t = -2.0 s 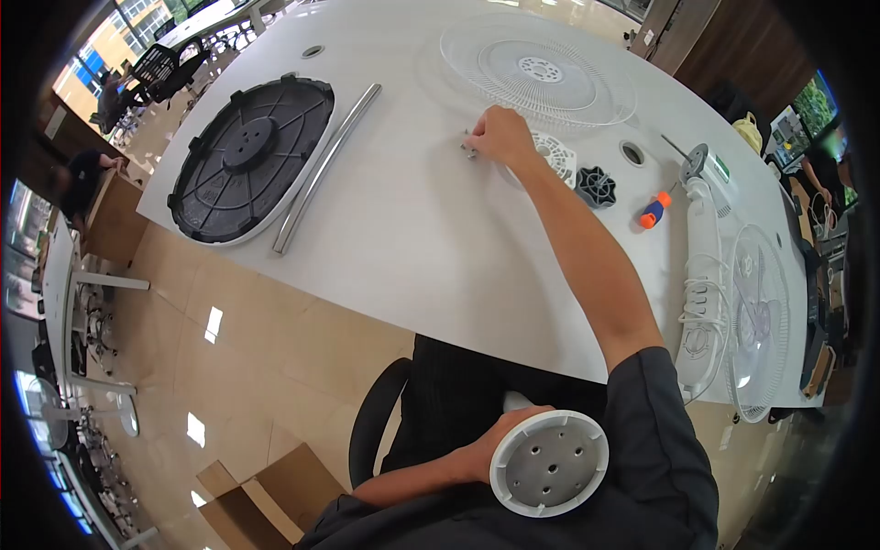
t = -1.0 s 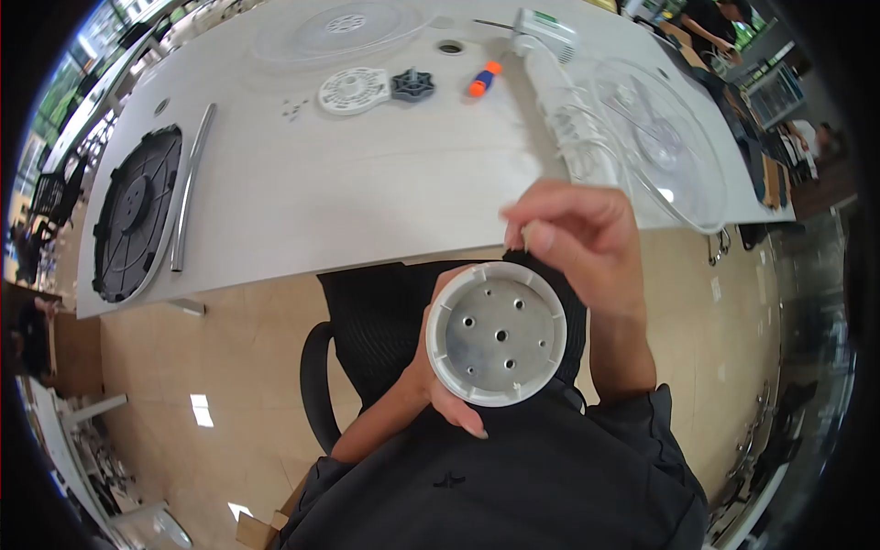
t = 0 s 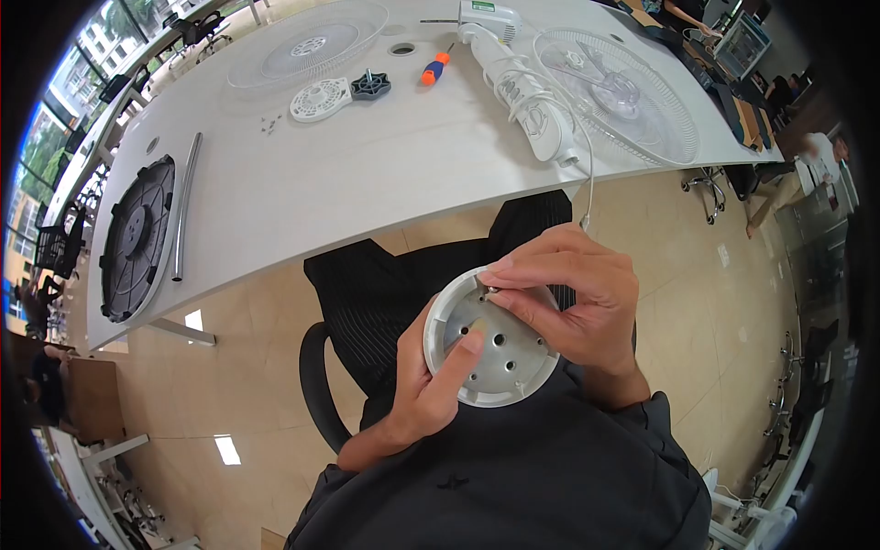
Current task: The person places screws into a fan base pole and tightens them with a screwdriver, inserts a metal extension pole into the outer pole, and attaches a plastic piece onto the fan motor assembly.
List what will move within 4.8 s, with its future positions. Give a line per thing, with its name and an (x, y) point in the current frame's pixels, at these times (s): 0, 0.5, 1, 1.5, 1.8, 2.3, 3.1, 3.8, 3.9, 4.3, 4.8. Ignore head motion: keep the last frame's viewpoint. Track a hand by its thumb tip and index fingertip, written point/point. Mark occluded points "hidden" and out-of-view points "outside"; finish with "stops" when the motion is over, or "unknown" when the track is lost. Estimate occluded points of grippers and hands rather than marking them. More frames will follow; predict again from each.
white fan base pole with round flange: (491, 338) (493, 345) (517, 362) (522, 352) (521, 318) (497, 315) (501, 319) (498, 317) (493, 312) (502, 320) (506, 321)
small metal screw: (490, 290) (477, 314) (510, 335) (513, 326) (511, 305) (508, 283) (488, 278) (485, 271) (479, 267) (485, 279) (490, 275)
left hand: (474, 334)/(477, 288) (481, 341)/(481, 292) (498, 361)/(500, 313) (458, 353)/(498, 293) (452, 309)/(497, 262) (444, 325)/(450, 282) (427, 306)/(470, 271) (441, 305)/(473, 266) (436, 303)/(468, 265) (446, 308)/(474, 273) (451, 311)/(479, 275)
right hand: (502, 296)/(499, 270) (497, 316)/(493, 300) (513, 351)/(529, 326) (522, 344)/(530, 320) (522, 290)/(543, 276) (554, 316)/(558, 268) (524, 343)/(526, 264) (512, 344)/(513, 262) (514, 306)/(512, 238) (501, 292)/(516, 278) (503, 294)/(517, 277)

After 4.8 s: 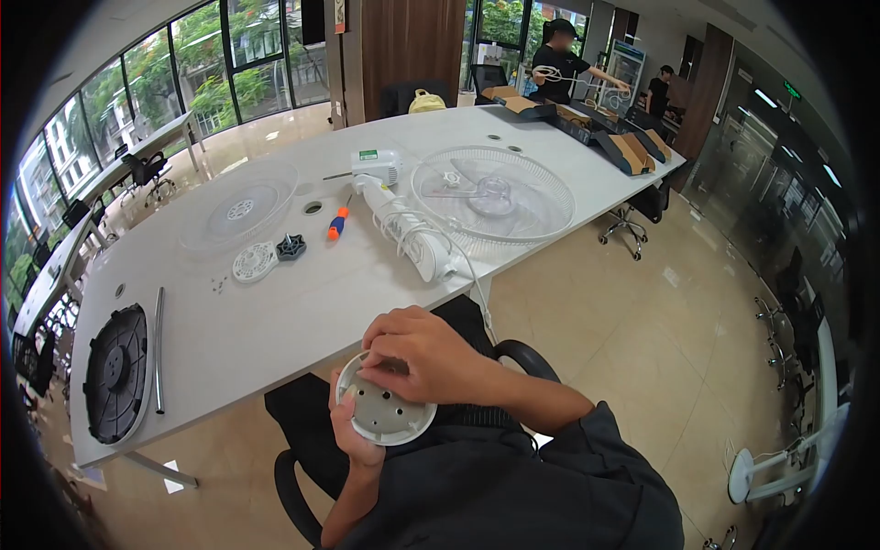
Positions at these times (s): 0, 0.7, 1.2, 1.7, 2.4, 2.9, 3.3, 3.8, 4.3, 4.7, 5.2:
white fan base pole with round flange: (386, 397) (382, 392) (369, 392) (355, 377) (337, 394) (297, 394) (289, 392) (304, 376) (356, 404) (358, 396) (362, 402)
small metal screw: (362, 368) (358, 365) (339, 364) (325, 352) (322, 366) (287, 367) (281, 366) (287, 353) (336, 378) (341, 370) (343, 374)
small metal screw: hidden hidden hidden hidden hidden hidden (212, 292) (257, 325) (383, 395) (379, 386) (393, 397)
left hand: (346, 395)/(363, 372) (337, 393)/(356, 374) (310, 392)/(342, 371) (297, 375)/(326, 351) (295, 384)/(324, 367) (271, 391)/(292, 372) (260, 396)/(298, 366) (265, 383)/(291, 355) (307, 412)/(335, 377) (311, 403)/(339, 367) (315, 406)/(341, 373)
right hand: (373, 379)/(378, 366) (364, 376)/(370, 364) (351, 375)/(362, 365) (336, 363)/(333, 348) (349, 388)/(330, 353) (218, 296)/(217, 288) (214, 296)/(215, 291) (288, 300)/(292, 304) (380, 396)/(373, 389) (381, 389)/(373, 380) (398, 398)/(392, 388)

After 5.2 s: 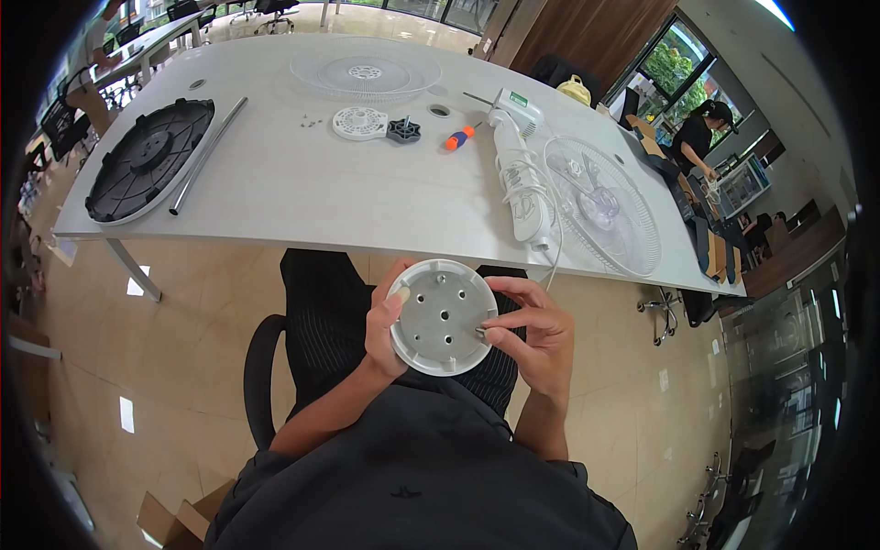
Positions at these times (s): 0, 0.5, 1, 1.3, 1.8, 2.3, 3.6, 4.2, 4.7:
right hand: (484, 336)/(487, 322) (484, 328)/(492, 321) (485, 328)/(492, 318) (483, 329)/(493, 320) (479, 329)/(499, 322) (481, 335)/(494, 320) (485, 332)/(492, 316) (481, 328)/(497, 316) (499, 345)/(506, 329)

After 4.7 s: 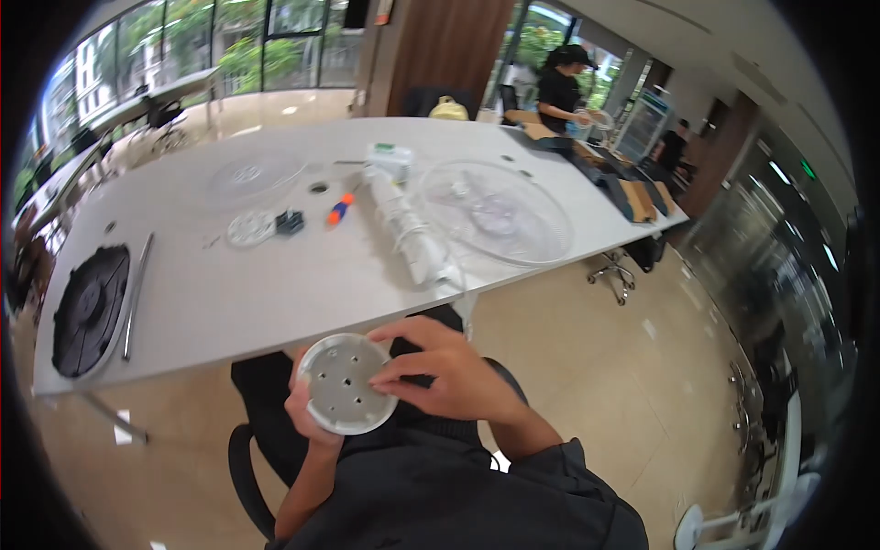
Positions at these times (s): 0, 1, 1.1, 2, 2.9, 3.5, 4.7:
white fan base pole with round flange: (346, 384) (338, 378) (333, 377) (263, 371) (276, 365) (339, 338) (362, 370)
small metal screw: (331, 353) (323, 348) (318, 348) (257, 348) (272, 338) (326, 312) (354, 341)
small metal screw: (373, 384) (367, 376) (361, 375) (283, 371) (302, 366) (369, 337) hidden
small metal screw: hidden hidden hidden hidden (206, 209) (352, 287) (344, 396)
left hand: (296, 383)/(328, 348) (281, 379)/(316, 340) (280, 378)/(311, 341) (226, 372)/(268, 352) (233, 368)/(268, 341) (292, 331)/(327, 312) (321, 366)/(346, 341)
right hand: (385, 392)/(381, 378) (373, 386)/(390, 373) (366, 382)/(386, 369) (213, 240)/(211, 237) (206, 210)/(210, 210) (357, 288)/(349, 272) (352, 403)/(363, 388)

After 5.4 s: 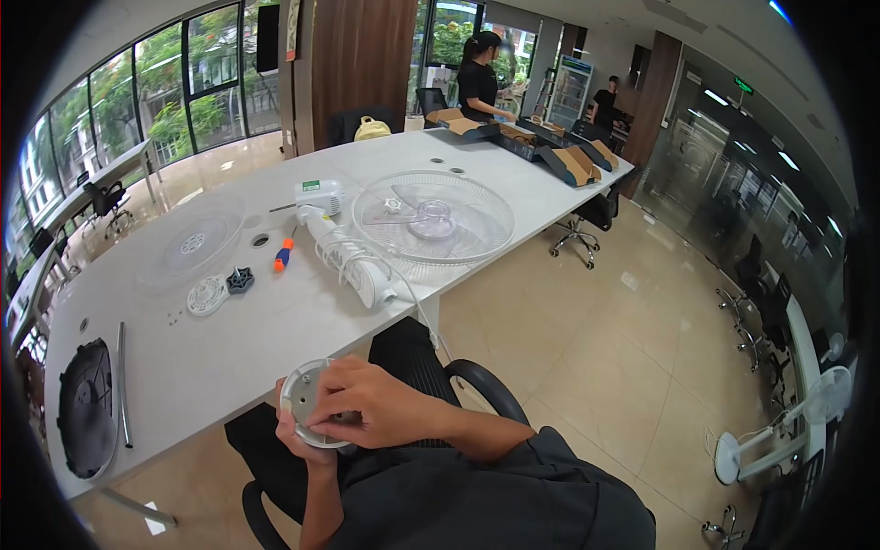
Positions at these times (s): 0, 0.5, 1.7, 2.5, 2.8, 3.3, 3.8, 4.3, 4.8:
small metal screw: hidden hidden hidden hidden (346, 425) (348, 426) (345, 426) (347, 424) (347, 391)
small metal screw: (308, 423) hidden (292, 436) (325, 426) (313, 427) stops
left hand: (282, 411)/(306, 373) (256, 430)/(274, 380) (277, 412)/(300, 385) (276, 415)/(287, 377) (272, 413)/(292, 372) (276, 412)/(297, 375) (273, 412)/(294, 376) stops
right hand: (327, 434)/(322, 422) (309, 438)/(323, 424) (301, 435)/(311, 418) (302, 381)/(299, 375) (304, 381)/(318, 373) (311, 387)/(315, 384) (310, 387)/(314, 381) (301, 381)/(313, 376) (307, 383)/(303, 376)

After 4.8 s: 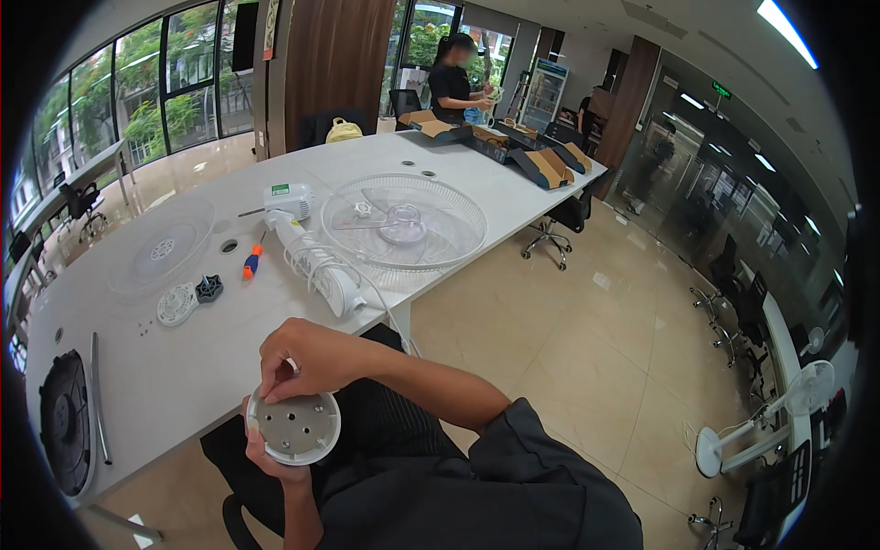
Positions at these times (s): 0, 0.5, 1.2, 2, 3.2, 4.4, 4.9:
white fan base pole with round flange: (293, 419) (292, 422) (290, 418) (274, 413) stops
small metal screw: (289, 443) (285, 445) (279, 444) (270, 443) (274, 440) (276, 442) (282, 440)
right hand: (277, 401)/(273, 395) (273, 405)/(285, 398) (274, 407)/(281, 401) (281, 437)/(272, 429) (284, 440)/(294, 426) (290, 447)/(297, 434) (298, 442)/(298, 431)

